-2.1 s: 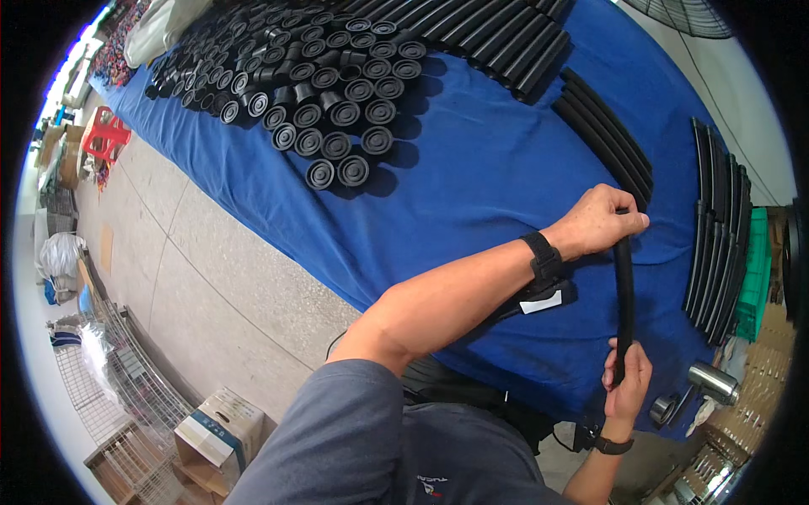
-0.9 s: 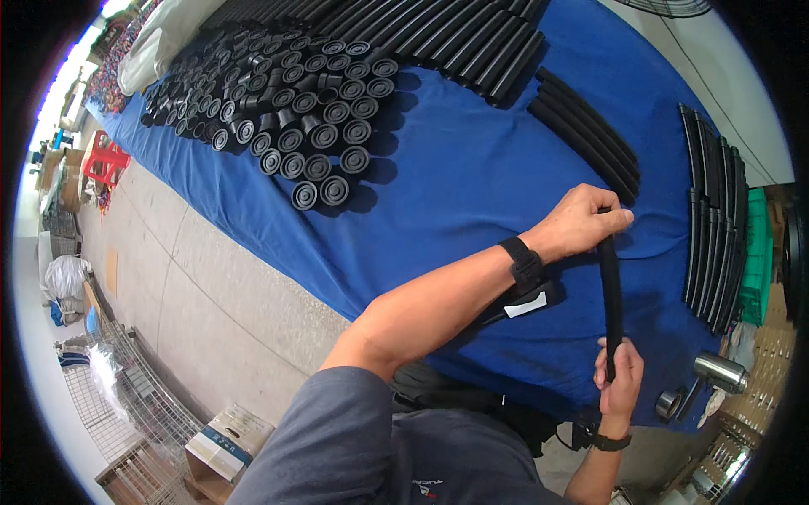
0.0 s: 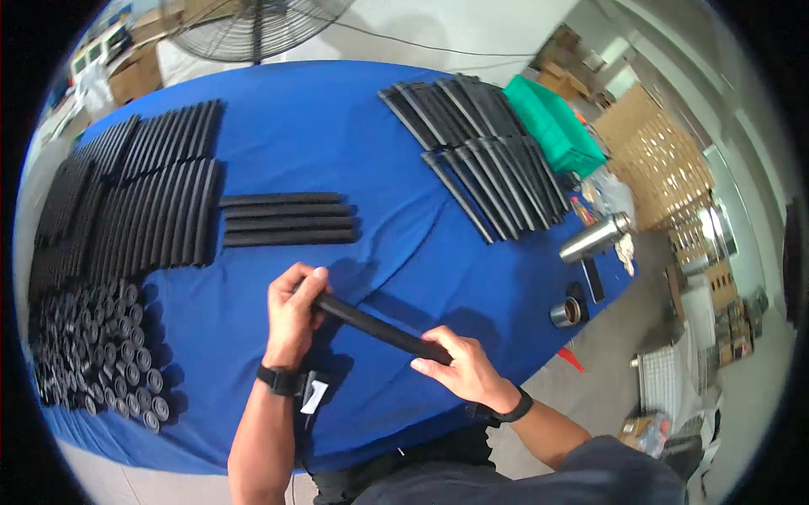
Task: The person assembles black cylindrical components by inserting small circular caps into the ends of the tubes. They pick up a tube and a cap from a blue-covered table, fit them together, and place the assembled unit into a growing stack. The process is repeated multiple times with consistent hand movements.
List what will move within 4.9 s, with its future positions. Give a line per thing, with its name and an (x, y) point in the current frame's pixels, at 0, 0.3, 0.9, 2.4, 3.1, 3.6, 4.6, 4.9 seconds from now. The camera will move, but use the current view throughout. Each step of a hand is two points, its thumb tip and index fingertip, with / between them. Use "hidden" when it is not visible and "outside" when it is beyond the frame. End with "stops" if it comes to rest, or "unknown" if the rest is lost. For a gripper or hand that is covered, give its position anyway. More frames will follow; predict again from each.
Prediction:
black tube with end cap: (377, 327) (376, 333) (372, 335) (374, 350) (463, 95) (455, 112) hidden hidden
left hand: (320, 267)/(323, 287) (315, 270)/(317, 292) (311, 270)/(314, 290) (317, 276)/(320, 298) (339, 287)/(347, 281) (348, 297)/(351, 286) (337, 277)/(345, 276) (343, 277)/(350, 277)
right hand: (419, 353)/(421, 346) (410, 368)/(418, 349) (410, 362)/(412, 358) (396, 378)/(412, 370) (466, 114)/(481, 122) (455, 125)/(463, 120) (603, 313)/(614, 307) (680, 369)/(691, 354)

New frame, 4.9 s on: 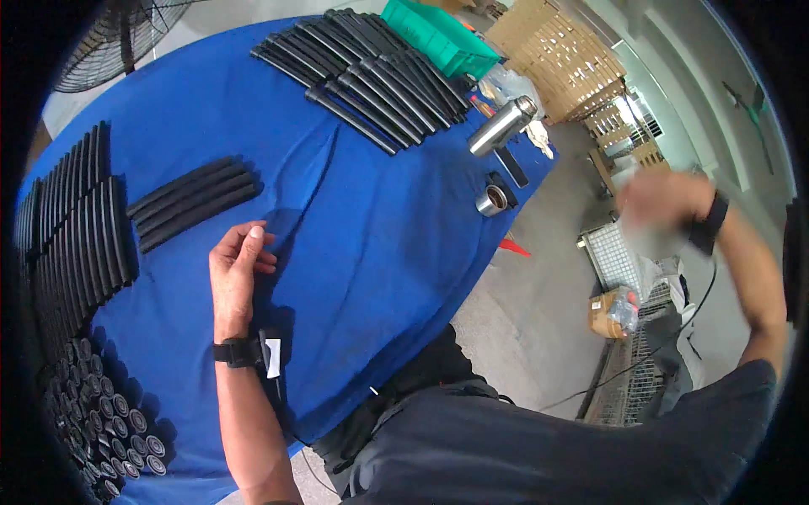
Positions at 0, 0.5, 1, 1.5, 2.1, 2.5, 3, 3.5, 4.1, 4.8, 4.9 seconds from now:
black tube: (198, 215) (198, 215) (198, 215) (198, 217) (207, 258) (259, 222) (260, 241) (256, 236) (258, 238) (299, 227) (318, 239)
left hand: (258, 226)/(266, 225) (254, 226)/(265, 234) (241, 237)/(244, 245) (229, 242)/(197, 209) (199, 260)/(200, 245) (238, 253)/(227, 217) (84, 403)/(83, 404) (81, 389)/(81, 399) (77, 385)/(78, 394) (261, 228)/(268, 203) (287, 238)/(298, 207)
right hand: (631, 230)/(638, 215) (292, 71)/(283, 78) (297, 149)/(289, 155) (297, 152)/(293, 163) (279, 194)/(263, 197) (282, 247)/(277, 248) (282, 264)/(287, 265) (282, 261)/(284, 263) (282, 260)/(287, 264) (328, 261)/(327, 266) (348, 276)/(346, 274)

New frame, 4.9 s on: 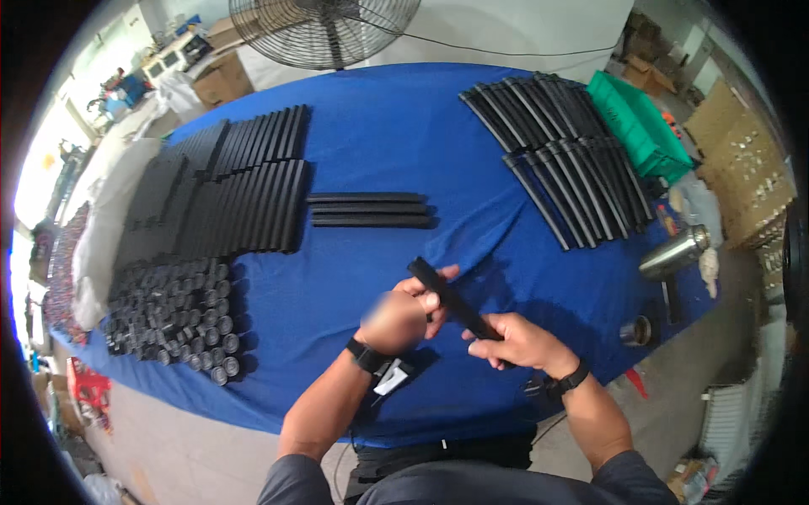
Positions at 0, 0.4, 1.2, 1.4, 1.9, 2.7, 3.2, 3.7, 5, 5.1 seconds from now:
black tube: (460, 309) (478, 345) (477, 323) (509, 306) (480, 312) (493, 321) (428, 341) (421, 339) stops
round black cap: (413, 303) (416, 310) (422, 323) (420, 317) (423, 338) (417, 286) (394, 276) (386, 279) hidden hidden
left hand: (434, 298)/(457, 271) (434, 361)/(475, 332) (428, 297)/(463, 284) (434, 289)/(458, 278) (442, 317)/(470, 310) (403, 260)/(430, 271) (380, 253)/(405, 264) (371, 252)/(394, 273) (349, 251)/(384, 270) (350, 251)/(384, 270)
right hand: (470, 350)/(472, 346) (496, 368)/(506, 345) (493, 352)/(484, 336) (522, 309)/(506, 297) (513, 302)/(493, 298) (509, 332)/(491, 319) (454, 358)/(433, 355) (447, 360)/(434, 359) (441, 367)/(438, 361) (441, 367)/(438, 361)

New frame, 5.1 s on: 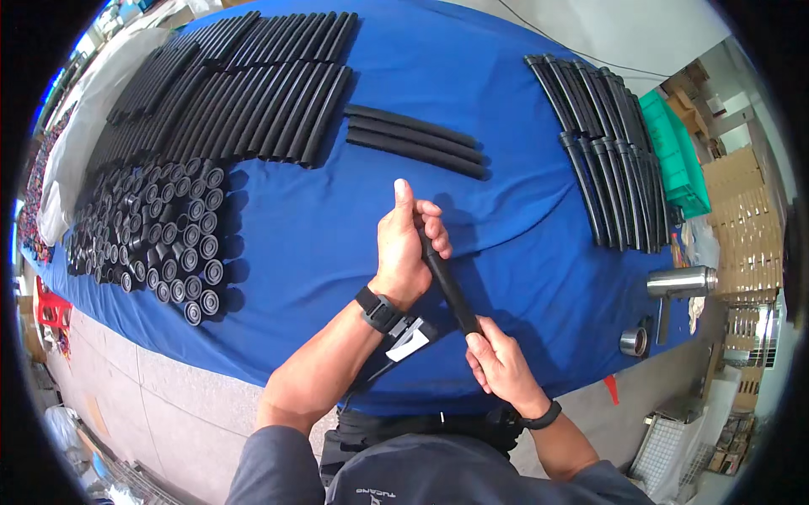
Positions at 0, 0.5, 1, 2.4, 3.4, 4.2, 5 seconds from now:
black tube: (456, 299) (460, 313) (475, 303) (480, 309) (480, 293) (480, 295) (484, 302)
round black cap: hidden (418, 234) (442, 238) (439, 238) (439, 224) stops
left hand: (397, 180)/(432, 212) (388, 175)/(424, 203) (454, 203)/(453, 222) (453, 204)/(453, 210) (468, 234)/(465, 226) stops
right hand: (470, 336)/(462, 327) (484, 334)/(455, 328) (488, 334)/(474, 305) (497, 349)/(468, 345) (489, 348)/(488, 321) (495, 347)/(490, 327) (507, 352)/(485, 346)

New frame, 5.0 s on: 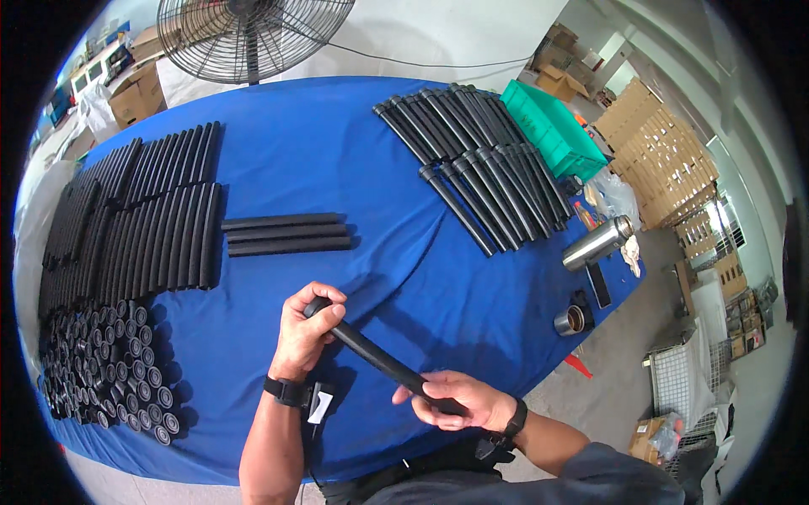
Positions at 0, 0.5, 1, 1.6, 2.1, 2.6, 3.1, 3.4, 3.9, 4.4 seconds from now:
black tube: (380, 359) (380, 358) (375, 347) (387, 356) (386, 343) (395, 348) (395, 351) (399, 348) (379, 350) (409, 222)
round black cap: (316, 307) (317, 307) (320, 306) (329, 301) (333, 298) (340, 304) (338, 308) (342, 306) (321, 313) (363, 168)
left hand: (343, 304)/(341, 300) (344, 303)/(342, 302) (345, 306)/(344, 300) (350, 303)/(351, 298) (354, 299)/(352, 297) (362, 308)/(354, 311) (361, 315)/(352, 320) (363, 316)/(355, 320) (347, 317)/(342, 319) (328, 309)/(327, 274)
right hand: (420, 393)/(402, 394) (415, 381)/(404, 380) (414, 390)/(408, 376) (424, 384)/(409, 387) (419, 372)/(419, 369) (430, 378)/(426, 376) (431, 384)/(424, 381) (433, 380)/(431, 371) (419, 379)/(420, 362) (438, 262)/(452, 251)

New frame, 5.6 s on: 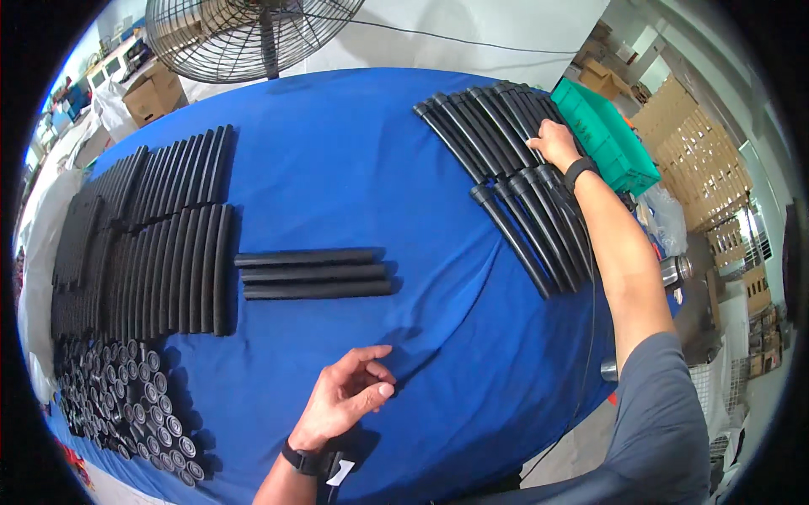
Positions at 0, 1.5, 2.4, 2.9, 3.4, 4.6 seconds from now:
black tube: (319, 290) (395, 407) (391, 408) (443, 402) (451, 451) (487, 414)
round black cap: (188, 477) (188, 477) (184, 491) (342, 430) (395, 447) hidden
left hand: (391, 387)/(389, 352) (173, 475)/(163, 467) (191, 483)/(166, 472) (360, 399)/(366, 388) (422, 468)/(447, 433) (439, 440)/(459, 393)
right hand: (529, 143)/(543, 133) (417, 418)/(403, 392) (414, 427)/(401, 404) (464, 428)/(446, 394) (465, 440)/(480, 413) (527, 381)/(511, 379)

